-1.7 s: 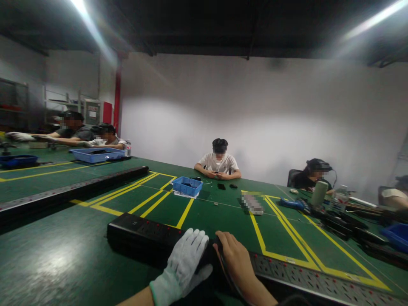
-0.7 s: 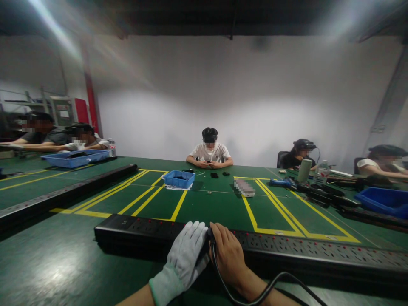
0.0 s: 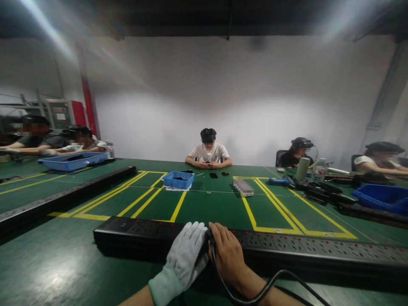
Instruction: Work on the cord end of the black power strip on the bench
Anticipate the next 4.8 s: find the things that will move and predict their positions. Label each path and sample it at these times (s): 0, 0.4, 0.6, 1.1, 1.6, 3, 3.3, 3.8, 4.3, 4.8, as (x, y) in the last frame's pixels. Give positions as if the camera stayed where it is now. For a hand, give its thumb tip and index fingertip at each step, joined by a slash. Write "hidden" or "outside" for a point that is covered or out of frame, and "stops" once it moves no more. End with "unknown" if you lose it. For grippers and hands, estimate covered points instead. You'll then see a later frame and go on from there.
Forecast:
black power cord with plug: (252, 301) (252, 300) (251, 300) (251, 301) (252, 302) (259, 295) (260, 296) (253, 300) stops
left hand: (202, 251)/(207, 230) (201, 251)/(206, 230) (202, 251)/(206, 230) (202, 250)/(206, 230) (205, 248)/(201, 224) stops

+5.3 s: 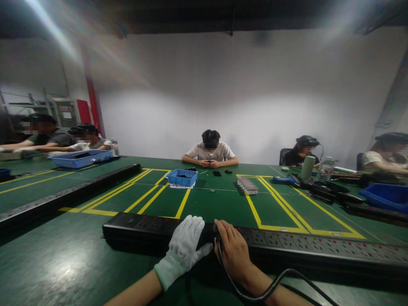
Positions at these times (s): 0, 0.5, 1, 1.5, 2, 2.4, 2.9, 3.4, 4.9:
left hand: (208, 243)/(205, 221) (209, 245)/(209, 222) (208, 246)/(212, 225) stops

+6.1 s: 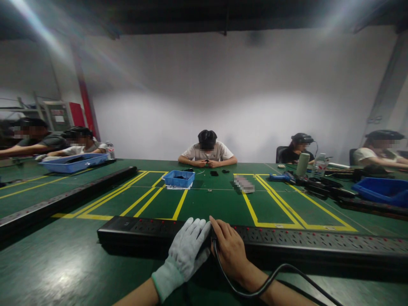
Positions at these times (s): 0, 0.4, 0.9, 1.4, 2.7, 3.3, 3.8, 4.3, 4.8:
left hand: (205, 247)/(209, 225) (205, 247)/(209, 225) (204, 247)/(208, 226) (204, 246)/(208, 226) (191, 251)/(203, 234) (202, 245)/(207, 225) (207, 246)/(209, 225) (197, 250)/(205, 230) (207, 247)/(209, 226)

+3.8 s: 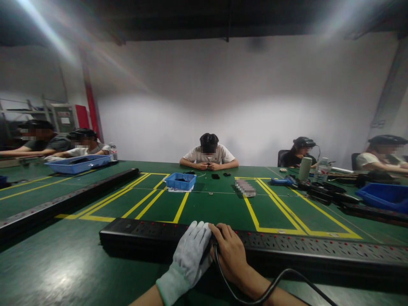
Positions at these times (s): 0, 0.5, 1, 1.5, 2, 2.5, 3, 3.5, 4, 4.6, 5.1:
left hand: (208, 251)/(210, 229) (198, 254)/(207, 234) (207, 252)/(210, 230) (204, 253)/(210, 232) (199, 257)/(207, 235) (201, 259)/(207, 235) (200, 259)/(208, 235) (201, 258)/(208, 235) (201, 257)/(208, 235) (204, 266)/(215, 246) (201, 251)/(208, 230)

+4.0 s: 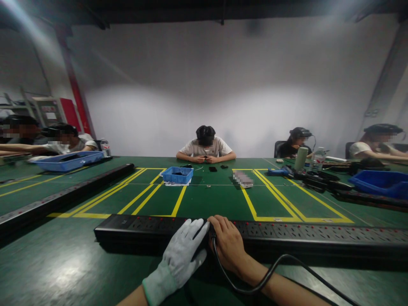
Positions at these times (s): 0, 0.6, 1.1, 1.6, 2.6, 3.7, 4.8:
left hand: (200, 247)/(207, 226) (203, 256)/(214, 236) (200, 241)/(207, 222) (203, 243)/(209, 224) (202, 241)/(208, 222) (196, 247)/(208, 229) (193, 249)/(207, 232)

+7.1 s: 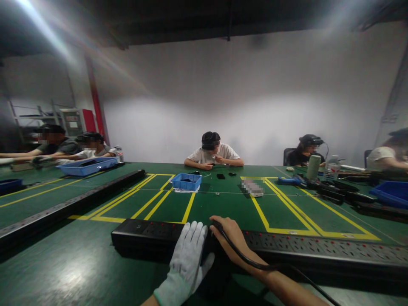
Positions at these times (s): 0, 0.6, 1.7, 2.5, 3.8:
long black power strip: (265, 246) (265, 246) (265, 246) (269, 248) (268, 267)
black power cord with plug: (260, 267) (257, 273) (258, 270) (250, 300) (242, 286)
left hand: (207, 252)/(206, 229) (207, 251)/(206, 229) (206, 249)/(206, 228) (203, 249)/(205, 228) (224, 275)/(225, 249)
right hand: (213, 226)/(210, 219) (211, 229)/(208, 221) (211, 227)/(210, 220) (213, 241)/(207, 225) (234, 275)/(227, 243)

